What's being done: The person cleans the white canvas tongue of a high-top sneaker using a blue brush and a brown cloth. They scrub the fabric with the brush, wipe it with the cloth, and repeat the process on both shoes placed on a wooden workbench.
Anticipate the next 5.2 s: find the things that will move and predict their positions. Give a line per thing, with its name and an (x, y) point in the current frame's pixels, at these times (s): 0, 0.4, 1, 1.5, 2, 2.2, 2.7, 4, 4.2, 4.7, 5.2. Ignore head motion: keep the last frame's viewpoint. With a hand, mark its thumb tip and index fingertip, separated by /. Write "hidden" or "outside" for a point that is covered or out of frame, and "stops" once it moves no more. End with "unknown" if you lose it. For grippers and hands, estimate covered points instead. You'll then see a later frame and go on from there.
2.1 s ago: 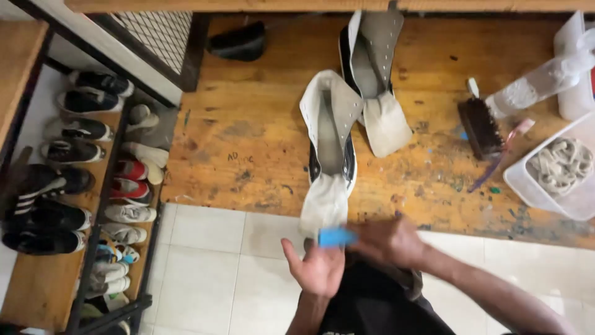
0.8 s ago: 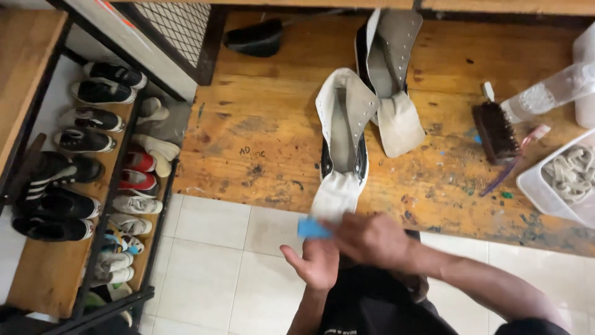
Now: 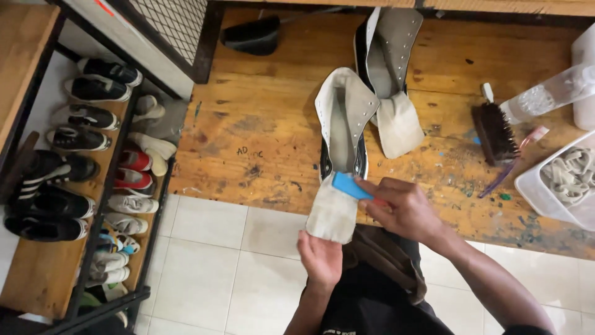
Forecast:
blue and red scrub brush: (364, 194) (353, 215) (361, 183) (365, 184) (361, 190) (350, 183) (353, 196) (352, 177) (349, 183) (357, 194) (359, 204)
left hand: (301, 229)/(320, 205) (302, 223)/(324, 195) (302, 222)/(324, 199) (306, 222)/(322, 202) (331, 222)/(331, 223) (332, 222)/(333, 226) (332, 218)/(333, 219) (333, 222)/(333, 220) (334, 223)/(333, 218) (333, 223)/(332, 221) (332, 223)/(334, 225)
right hand: (362, 204)/(357, 179) (352, 224)/(342, 203) (358, 193)/(355, 170) (364, 193)/(365, 168) (388, 210)/(355, 186) (380, 199)/(344, 173) (372, 229)/(351, 192) (378, 204)/(348, 174) (372, 208)/(348, 180) (370, 222)/(363, 195) (371, 228)/(366, 207)

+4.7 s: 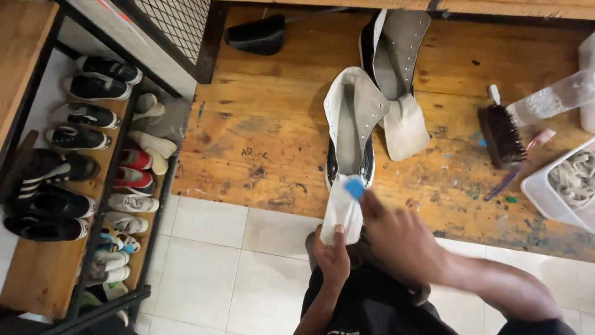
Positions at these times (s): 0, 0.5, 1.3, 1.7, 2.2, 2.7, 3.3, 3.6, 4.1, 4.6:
blue and red scrub brush: (363, 199) (365, 209) (360, 200) (359, 184) (353, 200) (356, 209) (369, 182) (363, 182) (361, 201) (366, 200)
right hand: (377, 227)/(369, 200) (377, 233)/(372, 211) (369, 218)/(364, 185) (374, 205)/(357, 177) (382, 228)/(348, 194) (370, 219)/(353, 200) (380, 189)/(365, 177) (374, 190)/(356, 175) (377, 210)/(356, 205) (377, 207)/(358, 202)

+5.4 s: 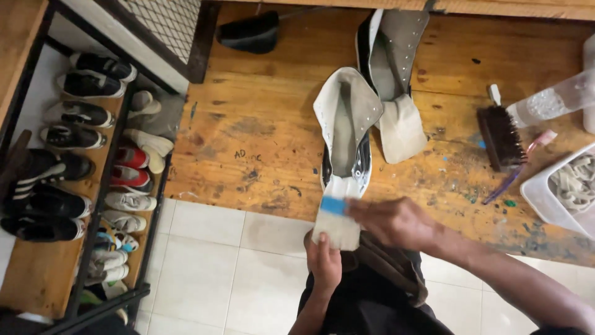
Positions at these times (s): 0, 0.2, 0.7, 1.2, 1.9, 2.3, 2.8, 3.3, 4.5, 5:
blue and red scrub brush: (351, 209) (345, 227) (346, 221) (347, 219) (365, 179) (357, 201) (362, 194) (362, 190) (371, 183) (372, 178)
left hand: (333, 238)/(323, 236) (323, 239)/(329, 225) (327, 243)/(338, 226) (324, 243)/(331, 221) (313, 245)/(319, 230) (310, 226)/(307, 209) (327, 174)/(331, 148) stops
right hand: (361, 218)/(339, 208) (365, 228)/(338, 226) (366, 228)/(345, 218) (366, 226)/(344, 215) (377, 193)/(363, 181) (366, 215)/(346, 205) (373, 209)/(358, 198) (373, 207)/(358, 197) (378, 204)/(369, 197) (378, 193)/(363, 179)

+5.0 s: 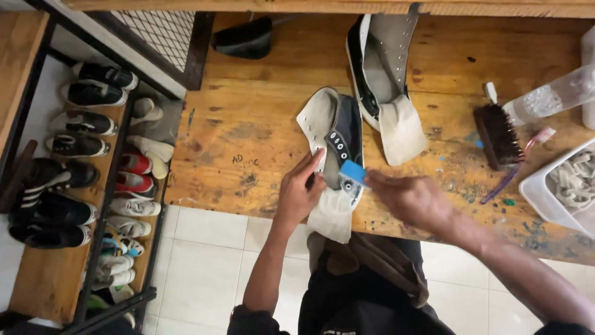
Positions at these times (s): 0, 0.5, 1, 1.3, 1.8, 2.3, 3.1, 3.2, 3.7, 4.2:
blue and red scrub brush: (367, 179) (360, 197) (357, 206) (402, 187) (456, 180) (462, 189) stops
brown cloth: (372, 258) (372, 258) (372, 258) (372, 258) (372, 258) (372, 258) (372, 258) (372, 258) (383, 254) (411, 259)
left hand: (321, 176)/(326, 147) (321, 177)/(326, 149) (321, 176)/(325, 148) (321, 174)/(325, 148) (319, 196)/(309, 168) (329, 218)/(316, 191) (325, 233)/(314, 213) (325, 236)/(314, 218) (371, 283)/(383, 257) (359, 260)/(373, 238)
right hand: (374, 194)/(358, 180) (363, 209)/(350, 204) (369, 212)/(356, 202) (403, 188)/(400, 168) (448, 182)/(449, 164) (463, 175)/(472, 150) (594, 215)/outside (550, 224)/(557, 208) (393, 295)/(385, 254) (446, 252)/(442, 248)

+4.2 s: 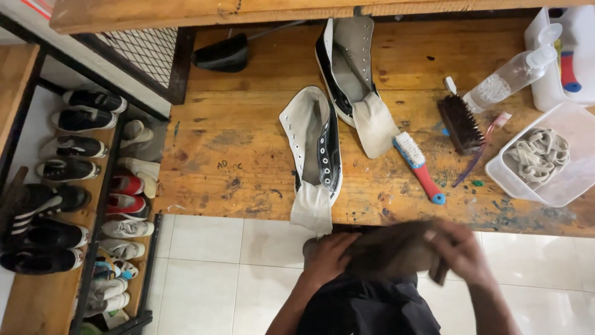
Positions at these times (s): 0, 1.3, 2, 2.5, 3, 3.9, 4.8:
brown cloth: (395, 249) (462, 202) (413, 248) (442, 234) (406, 253) (363, 219) (356, 223)
left hand: (348, 256)/(359, 234) (327, 190)/(332, 181) (471, 231)/(470, 228) (413, 223)/(418, 211) (434, 220)/(439, 193) (301, 210)/(297, 217) (297, 211)/(297, 221)
right hand: (426, 237)/(422, 234) outside/(594, 163) (355, 246)/(352, 231) (438, 197)/(423, 190) (417, 217)/(409, 205) (353, 210)/(370, 208) (369, 215)/(348, 208)

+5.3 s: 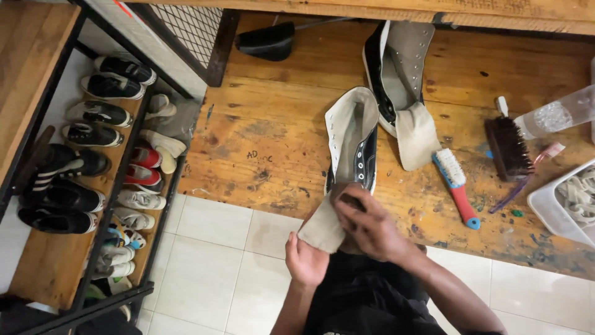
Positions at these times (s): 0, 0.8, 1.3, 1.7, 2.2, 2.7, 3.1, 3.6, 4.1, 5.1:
black high-top sneaker with white tongue: (351, 163) (348, 167) (350, 167) (347, 167) (348, 165) (349, 168) (339, 167) stops
brown cloth: (351, 207) (375, 242) (381, 233) (360, 242) (398, 227) (369, 223) (333, 225) (398, 247) (340, 223) (339, 243)
left hand: (294, 231)/(312, 210) (315, 243)/(313, 215) (307, 245)/(322, 225) (317, 249)/(332, 235) (304, 241)/(311, 217) (302, 244)/(314, 221) (302, 245)/(318, 223) (291, 238)/(303, 219) (284, 250)/(305, 215) (284, 232)/(329, 229)
right hand: (349, 218)/(336, 206) (378, 240)/(364, 238) (400, 228)/(389, 218) (361, 270)/(341, 246) (436, 212)/(412, 192) (383, 207)/(373, 197) (321, 250)/(307, 232) (424, 251)/(423, 242) (307, 245)/(298, 220) (316, 267)/(300, 255)

